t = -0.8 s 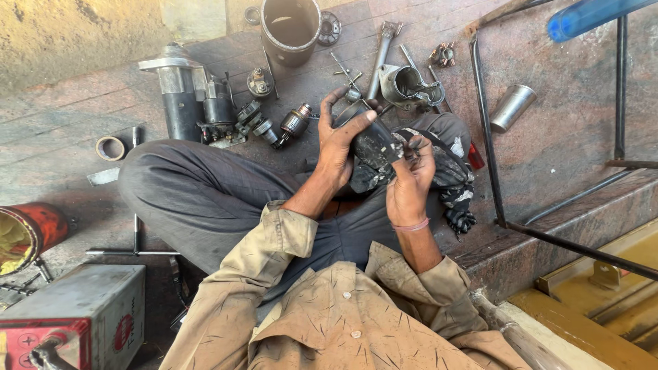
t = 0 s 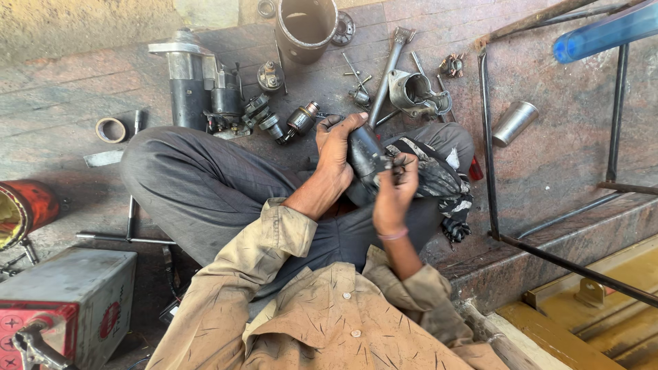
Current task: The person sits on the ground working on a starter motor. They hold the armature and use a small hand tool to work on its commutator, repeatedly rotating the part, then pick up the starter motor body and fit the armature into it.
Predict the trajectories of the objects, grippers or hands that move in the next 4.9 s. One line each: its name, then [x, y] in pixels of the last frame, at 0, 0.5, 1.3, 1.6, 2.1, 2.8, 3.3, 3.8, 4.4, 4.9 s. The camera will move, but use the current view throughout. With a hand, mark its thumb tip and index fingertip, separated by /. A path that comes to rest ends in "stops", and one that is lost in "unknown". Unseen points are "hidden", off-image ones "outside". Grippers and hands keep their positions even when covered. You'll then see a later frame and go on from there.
black cylindrical motor housing: [364, 152] [359, 136] [356, 133] [350, 129] [341, 118] [235, 26] [272, 41] [329, 58] [350, 68] [340, 69]
black and white rag: [432, 177] [427, 177] [437, 186] [425, 177] [550, 186] [507, 182] stops
wide open metal can: [305, 28] [305, 28] [305, 28] [305, 28] [305, 28] [316, 16] [341, 65] stops
left hand: [359, 114]/[338, 113] [344, 100]/[353, 110] [343, 100]/[350, 107] [338, 95]/[351, 99] [321, 76]/[336, 83] outside outside [311, 20]/[295, 31] [351, 55]/[329, 37] [334, 91]/[331, 52]
right hand: [380, 167]/[391, 164] [396, 174]/[405, 150] [362, 181]/[379, 151] [399, 165]/[387, 148] [623, 205]/[623, 200] [325, 66]/[314, 29] [358, 113]/[352, 91] [341, 126]/[340, 118] [346, 134]/[350, 117] [348, 128]/[350, 115]

